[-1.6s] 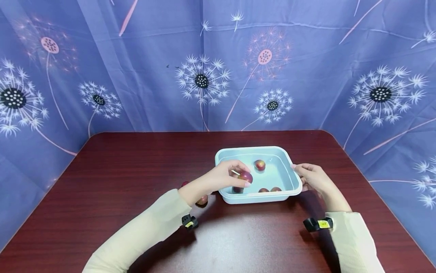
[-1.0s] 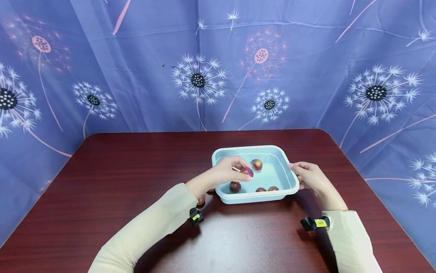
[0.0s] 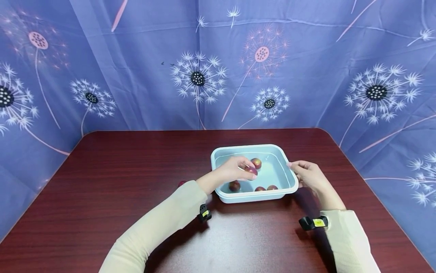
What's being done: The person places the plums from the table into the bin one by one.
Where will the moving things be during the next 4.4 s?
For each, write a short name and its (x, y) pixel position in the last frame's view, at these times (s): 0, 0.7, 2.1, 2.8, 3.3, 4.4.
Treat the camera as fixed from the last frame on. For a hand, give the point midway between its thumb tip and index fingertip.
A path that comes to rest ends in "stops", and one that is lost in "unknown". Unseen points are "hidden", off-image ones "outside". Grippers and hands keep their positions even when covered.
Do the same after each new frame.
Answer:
dark red plum: (251, 172) (254, 177) (253, 185) (247, 188) (243, 191) (243, 191)
left hand: (257, 173) (259, 178) (259, 183) (259, 179) (260, 172) (232, 162)

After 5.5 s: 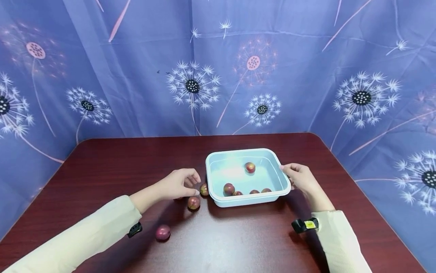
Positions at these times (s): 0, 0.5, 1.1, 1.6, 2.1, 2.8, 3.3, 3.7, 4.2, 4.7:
red and yellow plum: (193, 203) (194, 202) (195, 202) (195, 204) (196, 202) (198, 192) (199, 185) (206, 181) (215, 175) (222, 166)
left hand: (200, 188) (199, 199) (198, 207) (200, 207) (202, 206) (204, 195) (205, 188) (212, 183) (220, 177) (228, 168)

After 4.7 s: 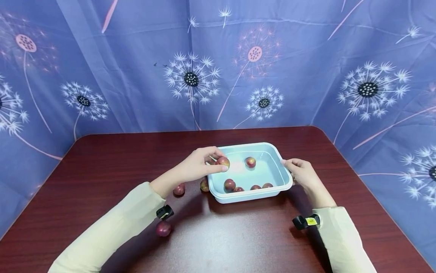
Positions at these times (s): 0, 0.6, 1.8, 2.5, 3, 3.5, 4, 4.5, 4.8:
red and yellow plum: (223, 163) (235, 166) (245, 175) (244, 179) (245, 184) (245, 189) stops
left hand: (229, 165) (240, 168) (250, 177) (250, 182) (249, 183) (248, 179) (250, 171) (249, 165) (242, 164)

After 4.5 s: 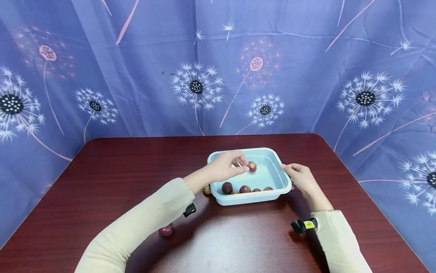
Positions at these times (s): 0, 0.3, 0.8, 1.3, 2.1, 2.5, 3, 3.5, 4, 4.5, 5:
yellow-green and red plum: (207, 190) (207, 190) (207, 190) (207, 190) (207, 190) (207, 190) (207, 190) (207, 191) (206, 191) (193, 183) (191, 170)
left hand: (249, 167) (243, 166) (231, 168) (213, 171) (201, 187) (203, 191) (210, 193) (213, 193) (211, 192) (199, 184) (198, 171)

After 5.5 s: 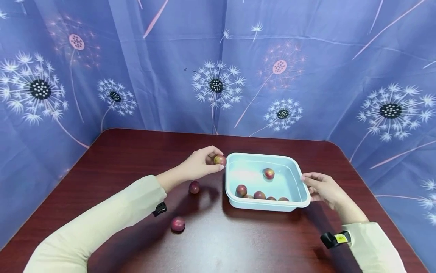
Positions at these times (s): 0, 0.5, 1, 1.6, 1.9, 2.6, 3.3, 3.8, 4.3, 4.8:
yellow-green and red plum: (219, 161) (232, 159) (243, 162) (252, 167) (256, 170) (259, 172) (259, 179) (258, 181) (257, 179) (258, 171)
left hand: (225, 163) (237, 159) (246, 160) (257, 168) (260, 169) (264, 172) (264, 179) (260, 180) (258, 176) (259, 168)

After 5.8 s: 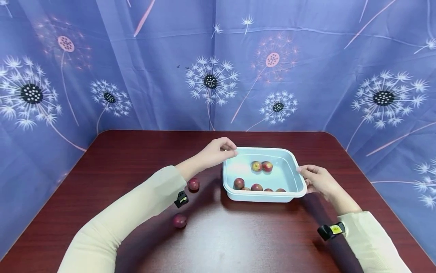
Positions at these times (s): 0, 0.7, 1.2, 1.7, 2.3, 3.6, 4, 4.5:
dark purple plum: (179, 221) (179, 221) (179, 221) (179, 221) (180, 219) (191, 214) (198, 208) (208, 198)
left hand: (239, 152) (221, 177) (207, 198) (196, 212) (189, 219) (195, 217) (203, 209) (214, 196)

